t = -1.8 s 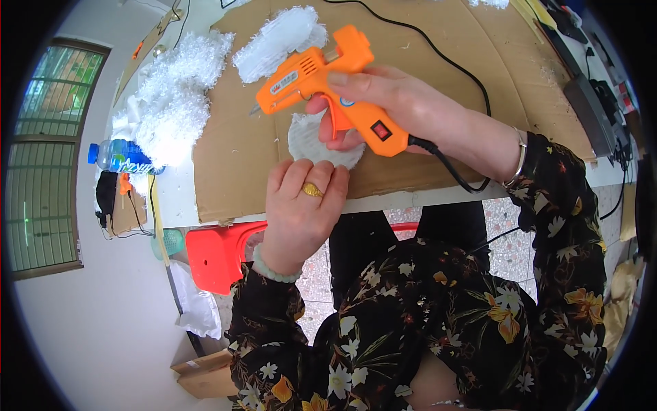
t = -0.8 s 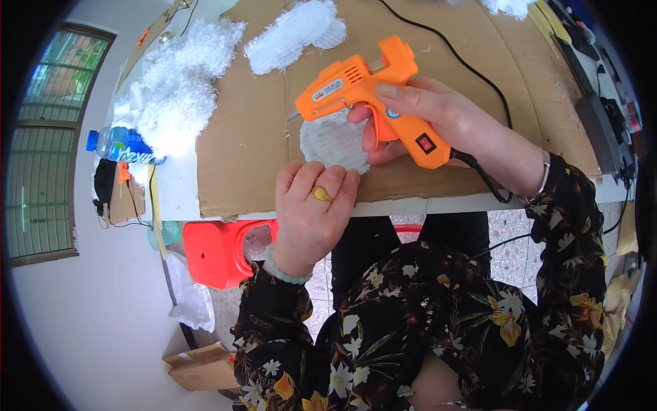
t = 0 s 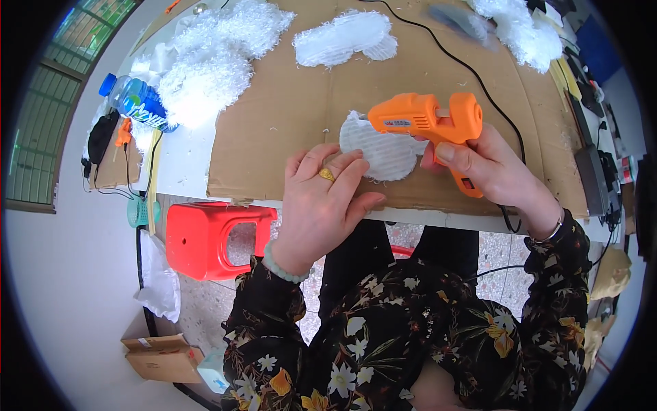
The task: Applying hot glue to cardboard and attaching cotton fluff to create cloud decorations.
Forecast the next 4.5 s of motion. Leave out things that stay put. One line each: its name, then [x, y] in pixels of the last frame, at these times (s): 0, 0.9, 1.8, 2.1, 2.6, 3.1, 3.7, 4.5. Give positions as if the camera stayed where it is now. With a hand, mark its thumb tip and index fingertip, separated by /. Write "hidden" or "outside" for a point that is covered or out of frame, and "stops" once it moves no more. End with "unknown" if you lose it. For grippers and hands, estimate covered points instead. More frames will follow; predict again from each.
orange hot glue gun: [436, 123] [423, 124] [419, 130] [419, 132] [421, 134] [447, 103] [434, 97] [437, 99]
white fluffy fabric cutout: [388, 147] [379, 151] [373, 152] [376, 149] [376, 149] [376, 149] [380, 138] [380, 137]
left hand: [373, 193]/[361, 164] [381, 195]/[367, 161] [375, 195]/[363, 166] [370, 194]/[360, 168] [365, 194]/[362, 167] [337, 164]/[335, 144] [333, 115]/[334, 81] [331, 117]/[327, 112]
right hand: [439, 149]/[420, 131] [424, 149]/[425, 151] [421, 154]/[413, 142] [422, 158]/[411, 145] [425, 157]/[413, 150] [457, 117]/[427, 126] [444, 95]/[407, 101] [440, 99]/[410, 105]

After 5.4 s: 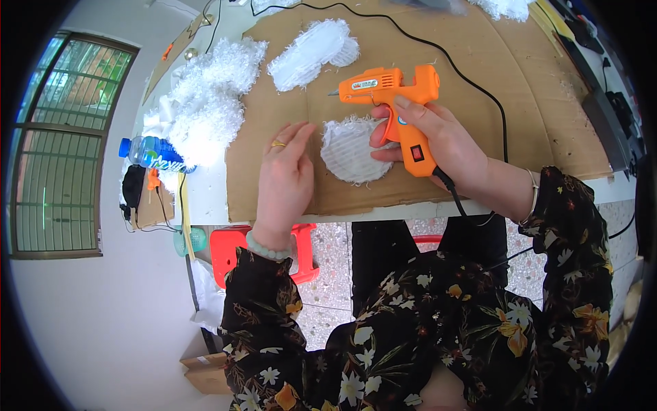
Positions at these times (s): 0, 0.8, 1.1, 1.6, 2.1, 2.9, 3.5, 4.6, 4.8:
orange hot glue gun: [397, 98] [396, 97] [396, 97] [399, 93] [388, 137] [375, 142] [383, 144] [393, 140] [411, 126]
white fluffy fabric cutout: [358, 145] [358, 145] [359, 146] [343, 157] [343, 157] [334, 170] [326, 152] [336, 139] [345, 140]
left hand: [300, 153]/[312, 129] [297, 177]/[313, 146] [309, 182]/[327, 151] [300, 179]/[310, 146] [304, 180]/[297, 159] [317, 174]/[306, 146] [316, 165]/[294, 137] [323, 179]/[318, 151] [326, 167]/[322, 139]
right hand: [399, 96]/[376, 115] [398, 97]/[375, 117] [398, 96]/[375, 118] [404, 94]/[375, 112] [396, 144]/[377, 150] [370, 155]/[372, 161] [378, 160]/[381, 166] [389, 153]/[391, 163] [405, 135]/[403, 147]

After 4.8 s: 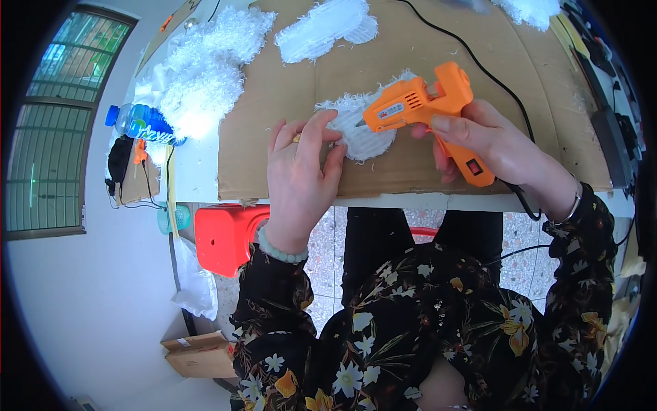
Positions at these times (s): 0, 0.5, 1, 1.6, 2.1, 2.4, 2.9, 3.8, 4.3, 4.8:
orange hot glue gun: [433, 111] [473, 94] [440, 122] [436, 127] [440, 124] [444, 122] [436, 124] [450, 115] [448, 123] [451, 116]
white fluffy fabric cutout: [357, 118] [365, 113] [369, 108] stops
left hand: [332, 146]/[332, 116] [314, 121]/[322, 104] [340, 157]/[350, 133] [344, 156]/[353, 137] [347, 154]/[356, 126] [343, 155]/[357, 129] [347, 157]/[358, 129] [351, 157]/[355, 139] [359, 150]/[356, 141] [354, 140]/[355, 133]
right hand: [430, 119]/[420, 132] [482, 101]/[451, 102] [446, 122]/[430, 140] [440, 142]/[422, 122] [445, 134]/[432, 136] [451, 139]/[432, 120] [442, 143]/[423, 124] [460, 135]/[439, 105] [455, 143]/[435, 119] [458, 135]/[441, 116]

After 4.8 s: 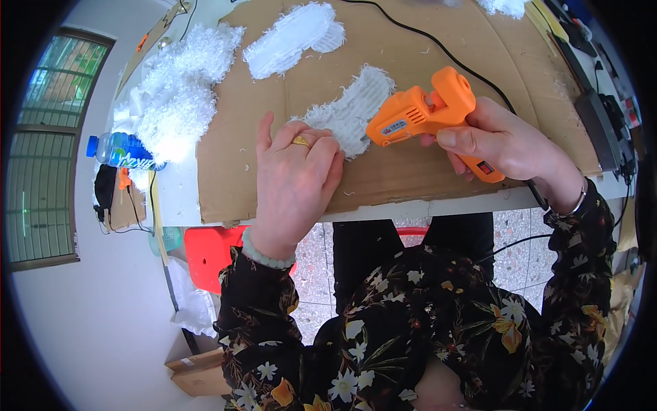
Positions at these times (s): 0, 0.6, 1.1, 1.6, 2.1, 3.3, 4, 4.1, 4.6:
orange hot glue gun: [431, 119] [430, 121] [427, 127] [432, 112] [425, 104] [431, 100] [428, 109] [427, 110] [431, 114]
white fluffy fabric cutout: [349, 114] [352, 114] [352, 111] [355, 110] [357, 104] [352, 97] [356, 103] stops
left hand: [333, 152]/[333, 145] [334, 145]/[328, 114] [348, 153]/[339, 122] [336, 141]/[338, 124] [365, 151]/[347, 116] [357, 144]/[343, 119] stops
right hand: [440, 139]/[421, 119] [436, 141]/[417, 121] [439, 149]/[420, 131] [437, 133]/[427, 127] [427, 123]/[421, 125] [437, 118]/[426, 115] [431, 130]/[425, 129] [431, 130]/[424, 129] [437, 135]/[428, 134]

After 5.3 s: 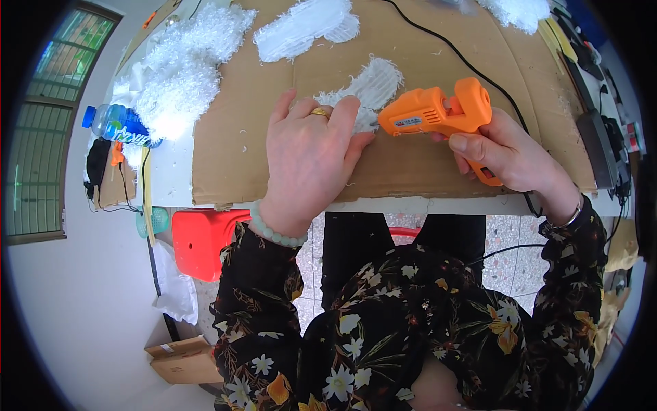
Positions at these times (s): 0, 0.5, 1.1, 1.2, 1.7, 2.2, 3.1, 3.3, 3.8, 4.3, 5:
orange hot glue gun: [446, 119] [444, 123] [438, 112] [436, 108] [436, 88] [525, 98] [507, 108] [511, 108] [507, 107] [504, 106] [501, 101]
white fluffy fabric cutout: [366, 96] [363, 98] [360, 98] [358, 98] [358, 97] [359, 94] [351, 90] [345, 93] [333, 97] [347, 98] [345, 93]
left hand: [361, 136]/[351, 107] [344, 127]/[343, 109] [355, 142]/[344, 107] [354, 143]/[342, 108] [355, 142]/[344, 109] [362, 136]/[352, 98] [327, 110]/[339, 87] [326, 101]/[325, 82] [315, 88]/[313, 75] [324, 131]/[316, 116] [320, 136]/[327, 124]
right hand: [450, 135]/[438, 137] [452, 146]/[433, 130] [440, 133]/[433, 131] [436, 130]/[431, 130] [440, 110]/[427, 105] [534, 118]/[493, 98] [520, 120]/[476, 114] [528, 119]/[480, 110] unknown

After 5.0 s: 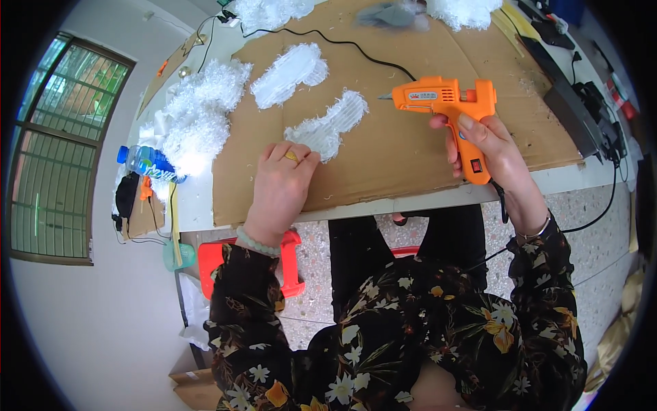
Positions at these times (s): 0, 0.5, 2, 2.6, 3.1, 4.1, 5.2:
orange hot glue gun: [454, 106] [452, 110] [416, 131] [394, 142] [387, 144] stops
white fluffy fabric cutout: [326, 128] [335, 113] [315, 151] [319, 151] [323, 157] stops
left hand: [309, 167]/[314, 156] [302, 142]/[318, 124] [317, 187]/[317, 176] [318, 173]/[327, 167] [300, 164]/[313, 151] stops
right hand: [462, 110]/[435, 123] [457, 110]/[432, 120] [423, 139]/[402, 118] [393, 154]/[394, 165] [391, 162]/[376, 143] [385, 164]/[380, 157] [388, 165]/[381, 153]

